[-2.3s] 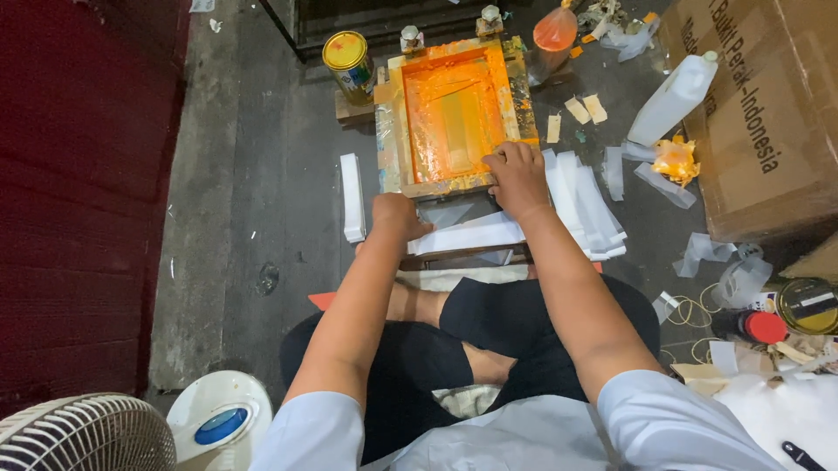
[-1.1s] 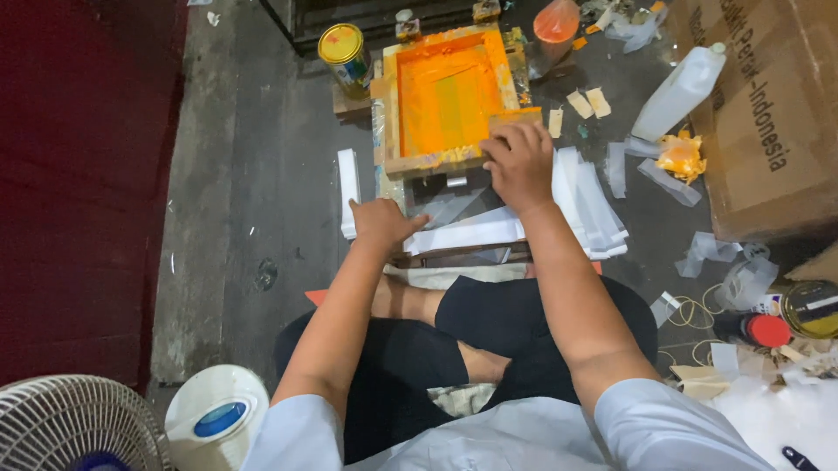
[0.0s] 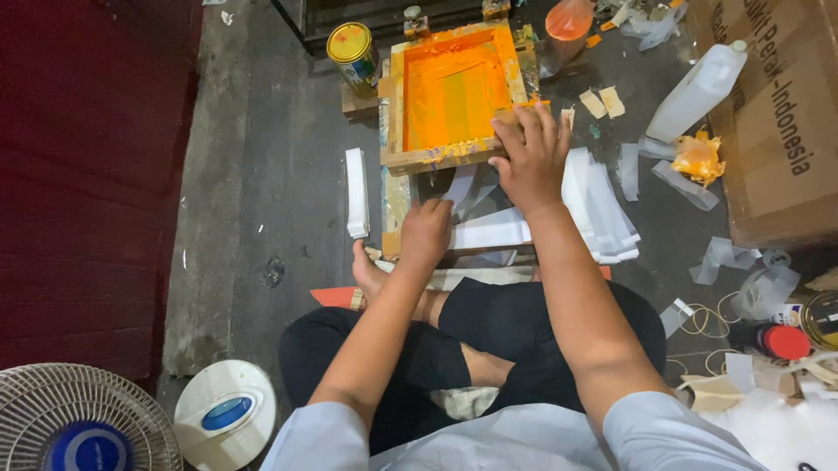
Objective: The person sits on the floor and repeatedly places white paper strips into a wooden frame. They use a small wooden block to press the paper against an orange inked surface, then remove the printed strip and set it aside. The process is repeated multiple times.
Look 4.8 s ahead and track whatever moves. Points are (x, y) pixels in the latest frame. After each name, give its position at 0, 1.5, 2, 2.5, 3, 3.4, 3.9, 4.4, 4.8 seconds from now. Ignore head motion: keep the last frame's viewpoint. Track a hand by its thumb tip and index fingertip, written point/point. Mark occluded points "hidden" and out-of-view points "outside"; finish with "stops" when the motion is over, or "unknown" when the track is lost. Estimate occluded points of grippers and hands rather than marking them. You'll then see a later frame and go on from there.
wooden screen frame with orange ink: (456, 94) (442, 129) stops
small wooden squeegee block: (525, 115) (511, 163) stops
translucent white paper strip: (458, 187) (425, 217) (391, 231) (327, 191) (328, 183) (347, 189) stops
left hand: (447, 215)/(450, 204) (382, 254)/(379, 247) (361, 266)/(365, 254) (328, 237)/(324, 230) (330, 235)/(333, 229) (346, 229)/(348, 221) stops
right hand: (491, 159)/(492, 125) (448, 206)/(443, 167) (415, 204)/(411, 193) (313, 148)/(307, 150) (326, 141)/(312, 144) (351, 147)/(336, 150) (344, 153)/(340, 153) (340, 165)/(334, 149) (337, 167)/(335, 150)

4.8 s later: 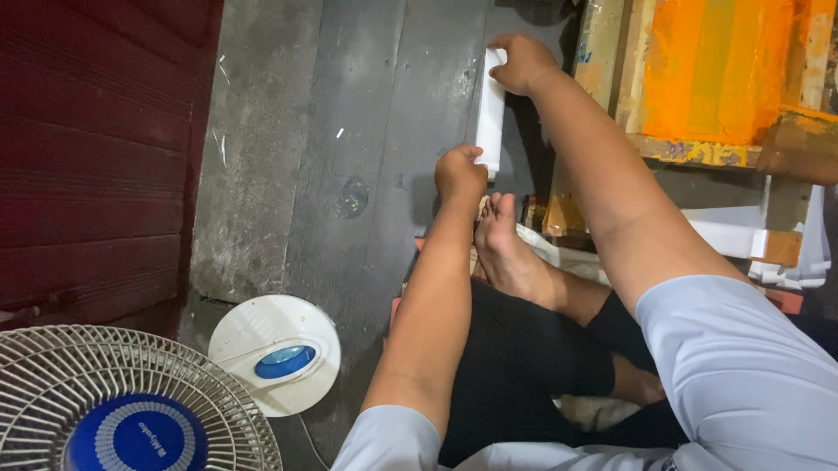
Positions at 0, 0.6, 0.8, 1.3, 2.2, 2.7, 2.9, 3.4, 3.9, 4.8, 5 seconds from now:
translucent white paper strip: (491, 110) (491, 116) (491, 114) (488, 115) (489, 113) (490, 113) (491, 112) (492, 110) (502, 55) (505, 127) (505, 127)
stack of white paper strips: (720, 234) (720, 234) (720, 234) (720, 234) (720, 234) (720, 234) (720, 234) (720, 234) (720, 234) (703, 243) (700, 240)
left hand: (478, 168)/(481, 154) (516, 163)/(473, 129) (511, 161)/(478, 130) (491, 155)/(482, 128) (496, 157)/(486, 118) (498, 151)/(485, 118) (498, 152)/(486, 118) (500, 155)/(487, 114) (506, 142)/(480, 116) (624, 265)/(640, 218) (635, 259)/(644, 210)
right hand: (492, 70)/(492, 42) (467, 87)/(480, 55) (467, 86)/(480, 46) (472, 87)/(484, 53) (474, 88)/(486, 47) (474, 86)/(485, 45) (475, 85)/(485, 46) (477, 83)/(488, 50) (473, 101)/(474, 83) (742, 263)/(762, 215) (728, 258)/(743, 210)

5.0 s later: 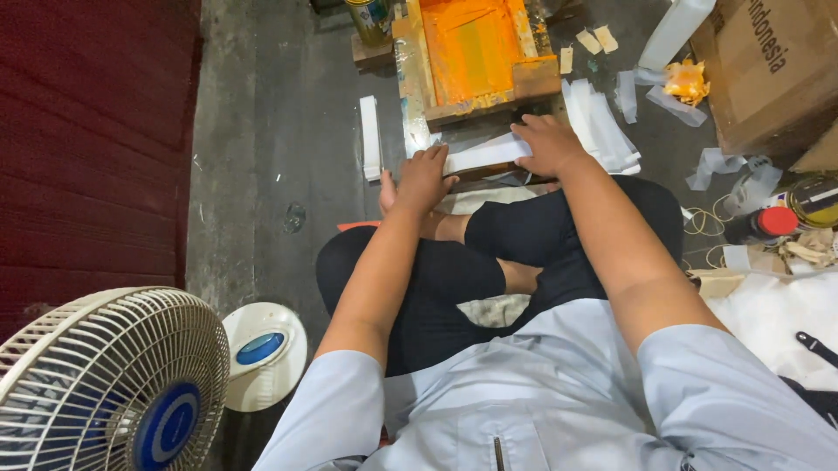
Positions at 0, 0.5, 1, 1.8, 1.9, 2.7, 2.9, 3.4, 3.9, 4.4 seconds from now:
translucent white paper strip: hidden hidden hidden (478, 157) (477, 160) (491, 122) (493, 118) (478, 119) (471, 127) (481, 150)
left hand: (455, 179)/(446, 147) (449, 178)/(444, 160) (443, 177)/(441, 159) (442, 171)/(441, 151) (443, 171)/(444, 151) (446, 165)/(440, 154) (448, 165)/(444, 155) (445, 167)/(440, 157) (427, 160)/(422, 147) (433, 165)/(430, 155)
right hand: (516, 161)/(512, 130) (515, 164)/(510, 136) (515, 162)/(510, 137) (516, 159)/(515, 145) (517, 157)/(517, 148) (482, 112)/(486, 108) (461, 145)/(461, 144) (498, 88)/(499, 87) (517, 97)/(511, 93) (529, 134)/(524, 132)

